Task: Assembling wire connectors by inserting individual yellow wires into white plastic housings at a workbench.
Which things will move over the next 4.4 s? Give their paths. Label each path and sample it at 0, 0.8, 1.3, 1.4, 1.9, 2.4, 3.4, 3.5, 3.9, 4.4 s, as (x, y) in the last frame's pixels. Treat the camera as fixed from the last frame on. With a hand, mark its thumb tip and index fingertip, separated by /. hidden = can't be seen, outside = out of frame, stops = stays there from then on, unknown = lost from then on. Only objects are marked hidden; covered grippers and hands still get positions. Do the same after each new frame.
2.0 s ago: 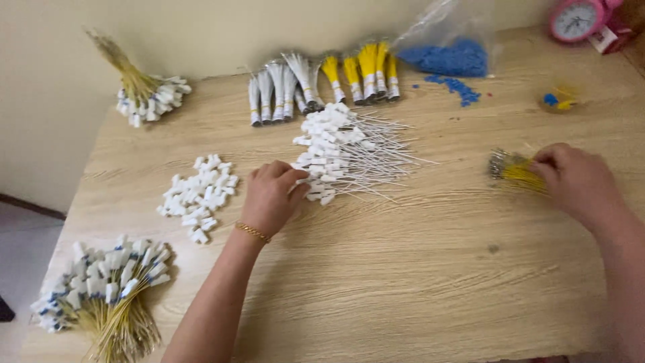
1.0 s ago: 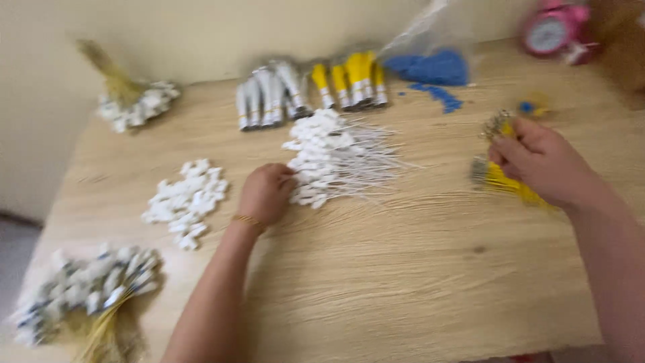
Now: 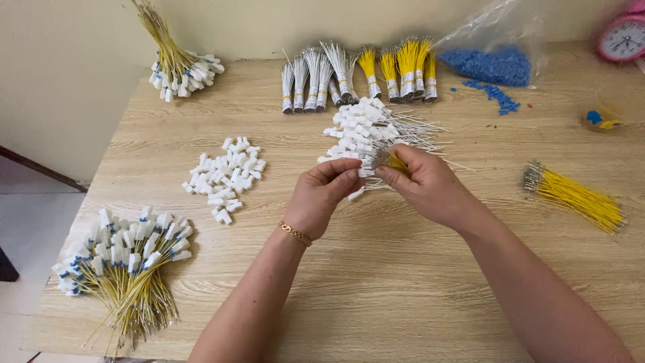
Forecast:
handful of yellow wires: (395, 161) (408, 169) (408, 173) (407, 174) (400, 183) (447, 136) (406, 174) (406, 175) (410, 173) (403, 176)
white connector with wire: (361, 172) (376, 179) (371, 180) (374, 180) (379, 185) (349, 214) (353, 218) stops
white connector with wire: hidden hidden hidden hidden hidden hidden hidden hidden (348, 176) (374, 185)
left hand: (357, 172)/(358, 163) (368, 176)/(370, 174) (359, 176)/(367, 171) (362, 177)/(369, 171) (368, 181)/(370, 180) (352, 216)/(350, 208) (346, 188)/(346, 177) (350, 185)/(347, 174) (355, 183)/(354, 174) (373, 185)/(373, 182)
right hand: (377, 167)/(378, 169) (390, 180)/(397, 183) (391, 181)/(399, 179) (392, 182)/(397, 177) (390, 193)/(391, 185) (434, 139)/(436, 152) (382, 181)/(388, 180) (383, 183)/(388, 180) (389, 181)/(391, 179) (384, 185)/(401, 192)

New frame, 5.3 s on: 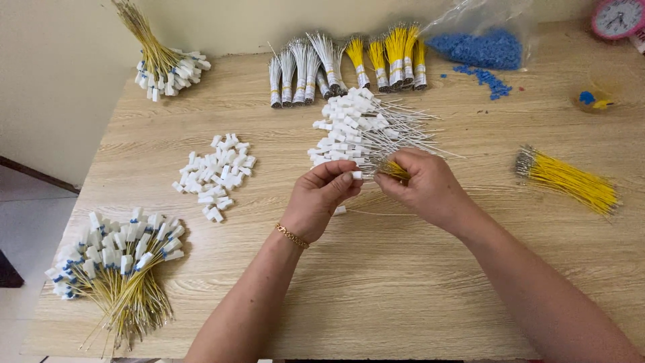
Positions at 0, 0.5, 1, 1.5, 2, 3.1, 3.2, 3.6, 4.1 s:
handful of yellow wires: (394, 169) (390, 174) (386, 178) (387, 177) (380, 182) (391, 164) (386, 166) (385, 169) (391, 171)
white connector with wire: (357, 175) (362, 180) (360, 183) (358, 180) (358, 181) (343, 226) stops
white connector with wire: hidden hidden hidden hidden hidden hidden (336, 184) (356, 179) (362, 180)
left hand: (350, 176)/(353, 167) (355, 181)/(359, 173) (353, 185)/(356, 177) (352, 179)/(355, 170) (349, 183)/(353, 174) (335, 191)/(336, 181) (334, 189)/(335, 180) (351, 182)/(353, 174) (357, 178)/(359, 176)
right hand: (378, 178)/(389, 179) (375, 182)/(383, 177) (374, 186)/(376, 182) (376, 185)/(377, 177) (377, 191)/(374, 180) (374, 169)/(381, 180) (373, 178)/(377, 183) (367, 179)/(379, 184) (372, 179)/(384, 183)

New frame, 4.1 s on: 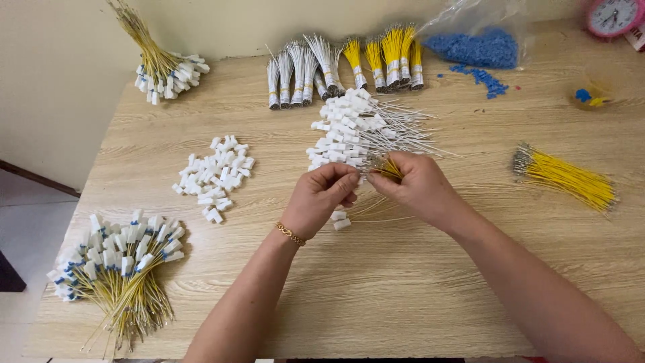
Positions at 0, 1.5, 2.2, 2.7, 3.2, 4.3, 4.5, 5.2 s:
handful of yellow wires: (389, 168) (385, 171) (375, 182) (422, 138) (396, 164) (389, 165) (389, 163) (394, 171)
white connector with wire: (361, 178) (357, 179) (353, 189) (349, 207) stops
left hand: (356, 177)/(357, 174) (351, 176)/(355, 173) (350, 188)/(351, 183) (347, 194)/(345, 182) (351, 180)/(348, 173) (356, 178)/(356, 176) (357, 178)/(358, 176) (349, 176)/(353, 172)
right hand: (370, 177)/(382, 181) (367, 180)/(376, 181) (366, 190)/(369, 188) (405, 136)/(400, 143) (380, 167)/(386, 186) (374, 168)/(380, 177) (375, 168)/(379, 174) (378, 179)/(384, 176)

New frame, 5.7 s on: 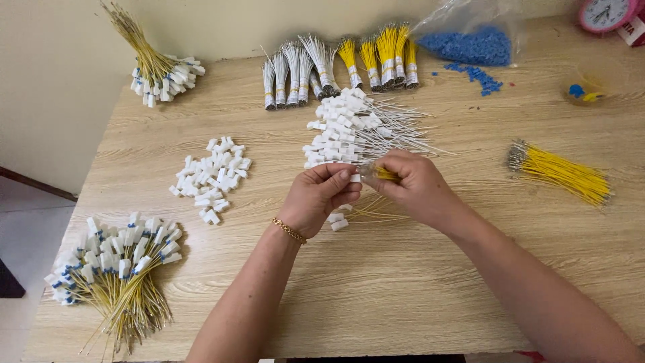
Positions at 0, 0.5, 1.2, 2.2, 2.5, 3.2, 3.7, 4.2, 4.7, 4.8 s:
handful of yellow wires: (384, 173) (379, 177) (427, 129) (391, 167) (384, 169) (387, 169) (383, 168) (380, 170) (376, 179) (373, 182)
white connector with wire: (355, 177) (355, 179) (343, 200) stops
white connector with wire: hidden hidden hidden (335, 177) (353, 172) (346, 173) (345, 175) (348, 177) (351, 180) (352, 182)
left hand: (347, 173)/(353, 170) (348, 174)/(352, 172) (353, 199)/(353, 192) (341, 183)/(340, 173) (352, 175)/(350, 168) (341, 175)/(347, 164) (344, 180)/(347, 165) (348, 181)/(350, 167) stops
right hand: (370, 179)/(372, 176) (373, 186)/(369, 176) (407, 130)/(400, 138) (366, 176)/(375, 180) (362, 178)/(364, 175) (369, 177)/(369, 172) (367, 180)/(369, 175) (372, 181)/(373, 178) (370, 186)/(372, 183) (368, 191)/(373, 188)

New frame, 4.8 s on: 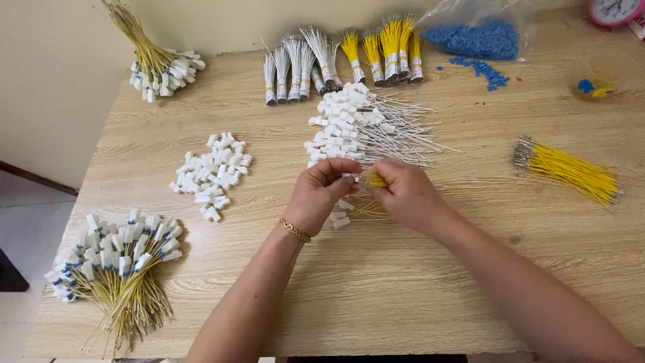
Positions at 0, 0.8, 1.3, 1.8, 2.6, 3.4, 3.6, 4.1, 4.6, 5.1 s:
handful of yellow wires: (375, 179) (379, 175) (430, 125) (400, 144) (375, 138) (377, 141) (375, 144) (370, 147) (370, 153) (404, 120)
white connector with wire: (354, 178) (350, 179) (332, 185) stops
white connector with wire: hidden hidden hidden hidden (349, 147) (349, 148) (346, 147) (346, 150) (352, 150) (335, 176)
left hand: (353, 179)/(355, 164) (351, 181)/(351, 160) (329, 172)/(332, 158) (339, 161)/(338, 151) (347, 148)/(349, 145) (340, 141)/(349, 145) (336, 139)/(346, 146) (338, 140)/(347, 149) (344, 144)/(347, 151) (337, 178)/(338, 173)
right hand: (369, 188)/(374, 185) (371, 185)/(370, 184) (409, 121)/(404, 136) (382, 147)/(381, 150) (360, 145)/(370, 153) (363, 150)/(368, 144) (366, 153)/(366, 143) (362, 156)/(358, 147) (367, 159)/(365, 149) (386, 120)/(380, 130)

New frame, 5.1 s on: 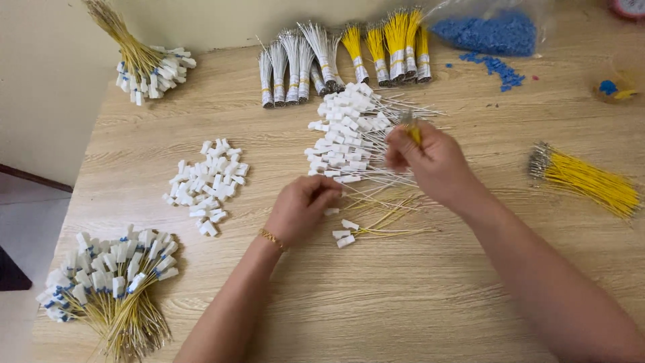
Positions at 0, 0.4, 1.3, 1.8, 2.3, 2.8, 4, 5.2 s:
handful of yellow wires: (413, 133) (399, 141) (396, 151) (390, 153) (392, 153) (390, 158) (414, 134) (386, 148)
white connector with wire: hidden (316, 173) (354, 166) (360, 168) (352, 160) (353, 160) (348, 202) (341, 214)
left hand: (340, 191)/(341, 185) (315, 181)/(320, 171) (358, 176)/(356, 162) (357, 163)/(357, 163) (345, 161)/(349, 150) (346, 162)/(351, 152) (346, 202)/(352, 192) (317, 176)/(318, 165)
right hand: (394, 134)/(387, 143) (387, 144)/(389, 151) (379, 165)/(380, 163) (371, 167)/(378, 166) (374, 166)/(380, 164) (375, 167)/(383, 161) (400, 140)/(395, 151) (376, 152)/(380, 166)

